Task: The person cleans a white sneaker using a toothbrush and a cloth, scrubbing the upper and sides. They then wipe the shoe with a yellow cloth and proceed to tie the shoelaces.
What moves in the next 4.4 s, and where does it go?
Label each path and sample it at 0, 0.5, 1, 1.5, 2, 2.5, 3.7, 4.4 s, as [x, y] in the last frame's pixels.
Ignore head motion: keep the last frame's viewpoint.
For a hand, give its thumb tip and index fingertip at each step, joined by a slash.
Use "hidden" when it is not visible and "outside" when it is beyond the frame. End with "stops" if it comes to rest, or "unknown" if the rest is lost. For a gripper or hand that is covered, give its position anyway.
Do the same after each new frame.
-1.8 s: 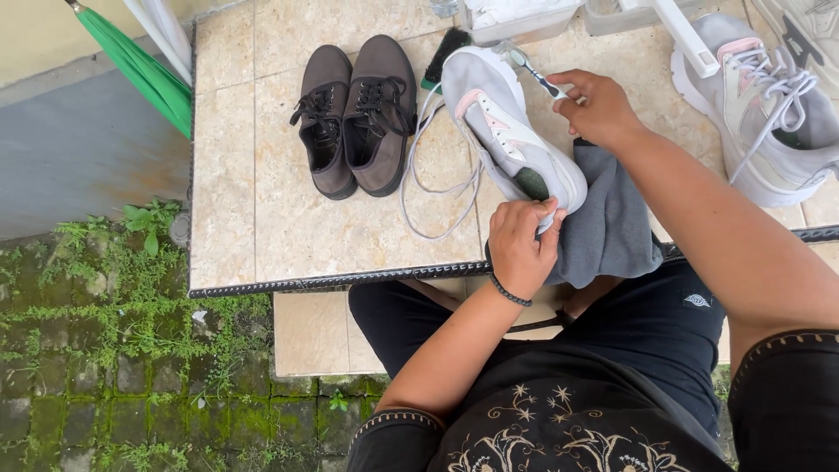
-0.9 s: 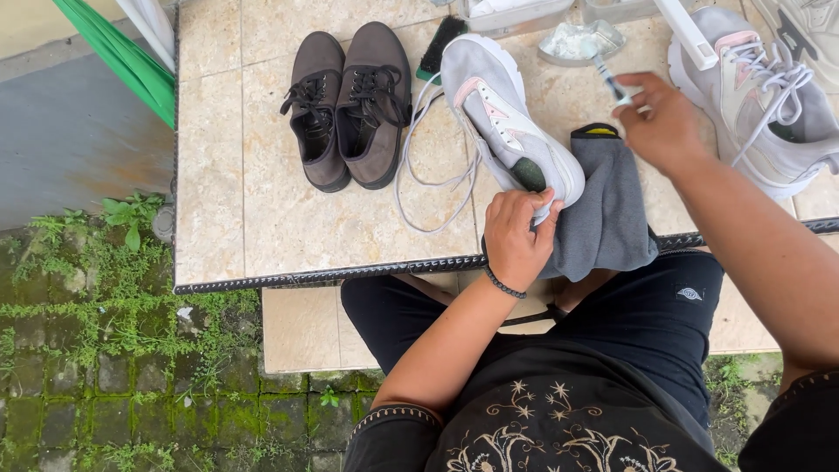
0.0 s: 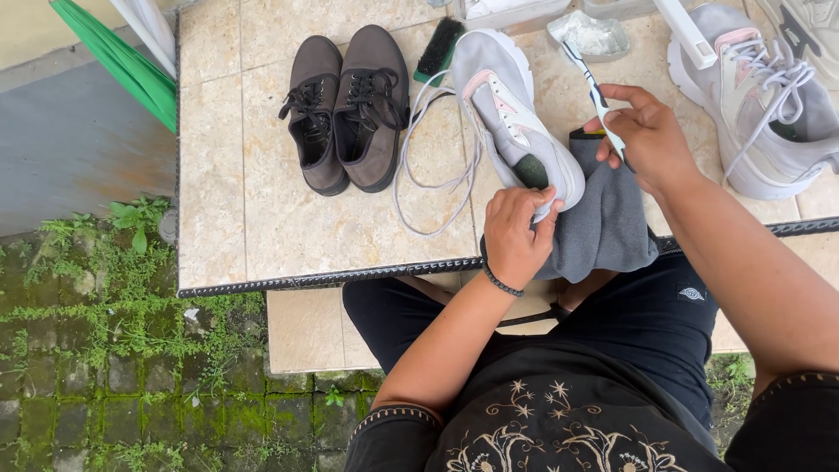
white and blue toothbrush: [599, 102] [598, 203] [576, 197] [573, 189] [574, 193] [577, 218] [588, 215] [595, 207]
left hand: [556, 202]/[552, 199] [540, 194]/[533, 185] stops
right hand: [608, 115]/[599, 94] [603, 226]/[598, 189] [588, 219]/[576, 186] [584, 208]/[574, 177] [587, 218]/[575, 188] [590, 249]/[581, 217] [600, 244]/[591, 211] [610, 234]/[600, 204]

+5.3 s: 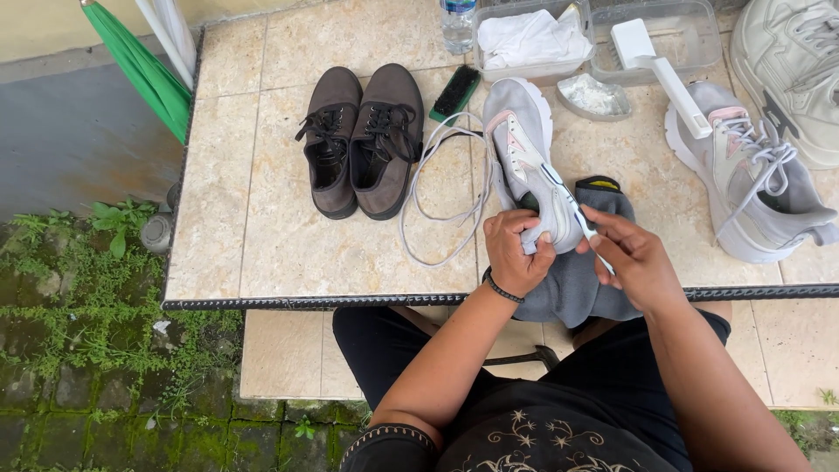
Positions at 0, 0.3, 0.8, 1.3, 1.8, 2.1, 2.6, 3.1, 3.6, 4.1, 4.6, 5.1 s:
white and blue toothbrush: [579, 219] [593, 241] [573, 213] [589, 242] [604, 259] [578, 209] [591, 222] [599, 232] [598, 227] [588, 216] [575, 202] [576, 201]
right hand: [596, 240]/[584, 214] [608, 269]/[598, 235] [584, 233]/[575, 202] [601, 268]/[591, 235] [618, 287]/[609, 254] [591, 234]/[582, 204] [608, 243]/[592, 212] [622, 255]/[603, 228] [621, 248]/[601, 221] [609, 237]/[589, 210] [596, 222]/[578, 194] [594, 219]/[577, 191]

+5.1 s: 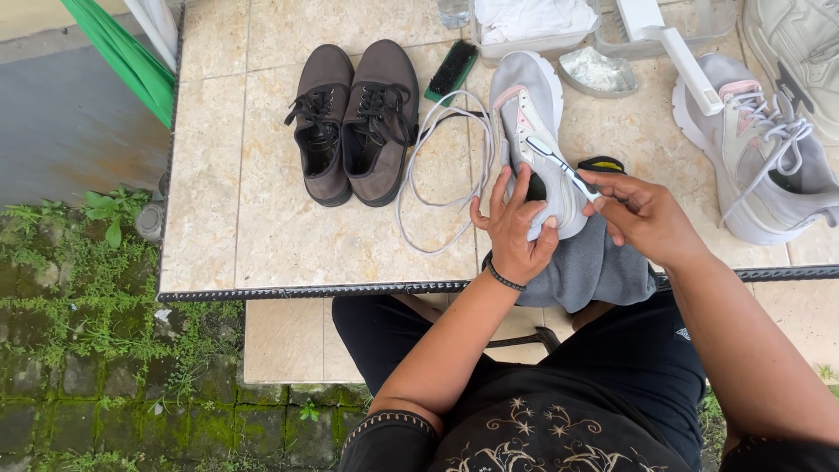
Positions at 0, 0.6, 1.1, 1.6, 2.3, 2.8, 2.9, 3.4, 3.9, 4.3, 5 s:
white and blue toothbrush: [579, 184] [584, 181] [591, 182] [602, 196] [587, 183] [616, 223] [599, 219] [599, 201] [593, 186] [596, 194] [595, 196]
left hand: [551, 217]/[545, 211] [550, 216]/[542, 210] [550, 216]/[544, 211] [550, 216]/[544, 209] [550, 217]/[543, 209] [549, 217]/[530, 211] [546, 220]/[527, 215] stops
right hand: [598, 202]/[581, 173] [604, 200]/[584, 172] [611, 204]/[590, 174] [625, 215]/[605, 188] [605, 207]/[588, 177] [639, 244]/[619, 212] [623, 237]/[602, 210] [631, 210]/[604, 193] [621, 190]/[594, 176] [629, 189]/[602, 179] [627, 197]/[598, 186]

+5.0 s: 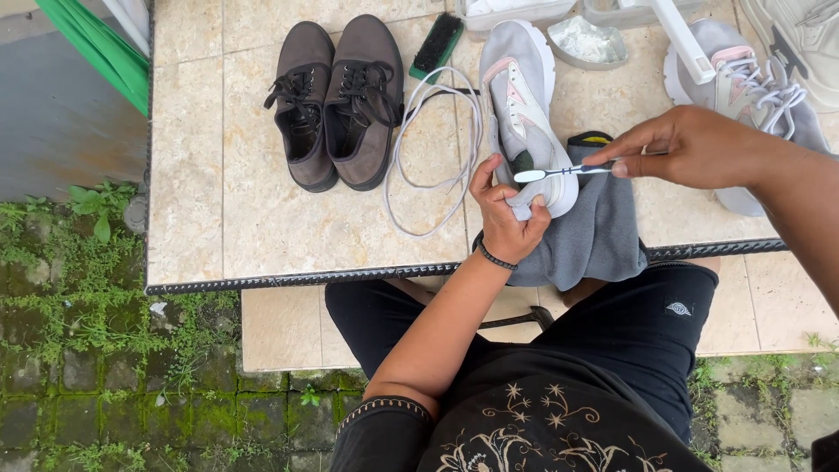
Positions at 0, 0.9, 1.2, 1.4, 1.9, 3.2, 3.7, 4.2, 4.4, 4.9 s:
unlaced white and pink sneaker: [526, 118] [524, 117] [526, 120] [526, 119] [521, 120] [507, 134] [529, 145] [524, 147] [504, 149] [528, 145]
white and blue toothbrush: [585, 169] [595, 133] [597, 158] [585, 181] [576, 215] [606, 168] [600, 181] [599, 186] [636, 144] [642, 117]
left hand: [534, 198]/[512, 196] [525, 206]/[509, 194] [513, 205]/[508, 193] [515, 204]/[509, 196] [498, 206]/[494, 201] [540, 206]/[542, 205] [567, 228]/[569, 246] [562, 227]/[568, 247] [514, 227]/[533, 236] [562, 201]/[577, 225]
right hand: [617, 169]/[588, 159] [630, 149]/[605, 129] [619, 179]/[606, 158] [601, 194]/[590, 174] [594, 224]/[575, 209] [616, 189]/[611, 170] [624, 190]/[610, 172] [615, 197]/[605, 179] [649, 174]/[643, 145] [648, 152]/[650, 122]

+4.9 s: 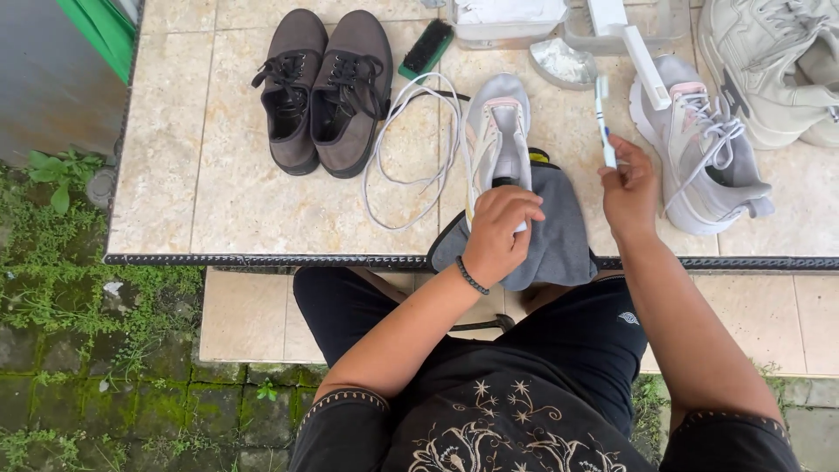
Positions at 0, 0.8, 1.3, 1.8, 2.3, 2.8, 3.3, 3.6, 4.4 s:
unlaced white and pink sneaker: [499, 147] [489, 146] [491, 164] [487, 163] [491, 165] [495, 159] [493, 154] [498, 147] [498, 141]
white and blue toothbrush: [606, 136] [621, 120] stops
grey and yellow cloth: [553, 229] [546, 225] [544, 207] [541, 207] [547, 202] [553, 187] [557, 170] [568, 165] [558, 164]
left hand: [526, 202]/[538, 225] [491, 202]/[470, 202] [504, 217]/[481, 220] [498, 210]/[475, 222] [504, 212]/[479, 224] [502, 209]/[481, 219] [495, 204]/[476, 219] [497, 182]/[478, 199] [489, 168]/[473, 184]
right hand: [610, 170]/[613, 143] [579, 176]/[579, 173] [518, 109]/[528, 83] [506, 118]/[513, 104] [501, 114]/[505, 123] [507, 104]/[527, 122] [507, 108]/[507, 88] [517, 109]/[506, 102] [518, 117]/[528, 115]

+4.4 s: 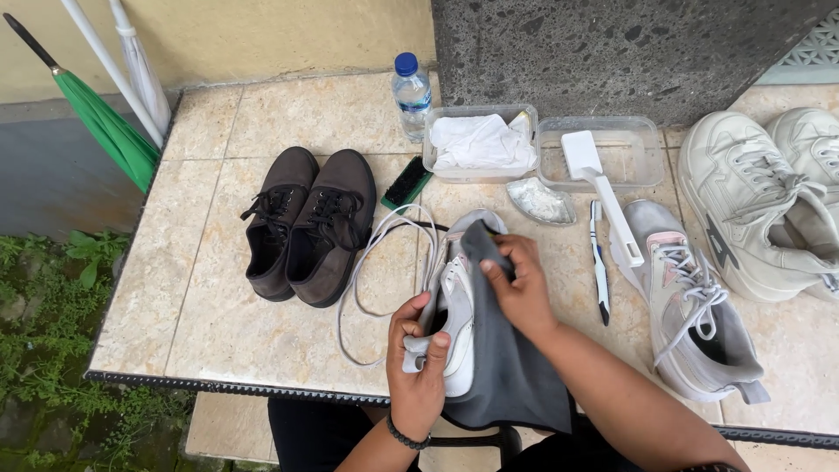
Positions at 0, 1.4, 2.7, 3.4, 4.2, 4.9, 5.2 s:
unlaced white and pink sneaker: [452, 302] [464, 294] [469, 283] [479, 283] [471, 260] [470, 279] [472, 299]
grey and yellow cloth: [505, 344] [503, 377] [460, 395] [427, 319] [469, 338] [451, 353] [335, 345]
left hand: [439, 334]/[427, 344] [458, 360]/[435, 371] [414, 395]/[407, 386] [404, 223]/[392, 218] [496, 398]/[482, 337] [418, 360]/[449, 344] [337, 301]/[361, 298]
right hand: [485, 262]/[496, 259] [455, 295]/[467, 289] [486, 286]/[481, 236] [477, 283]/[482, 243] [489, 265]/[485, 227] [491, 266]/[482, 233] [492, 270]/[480, 237]

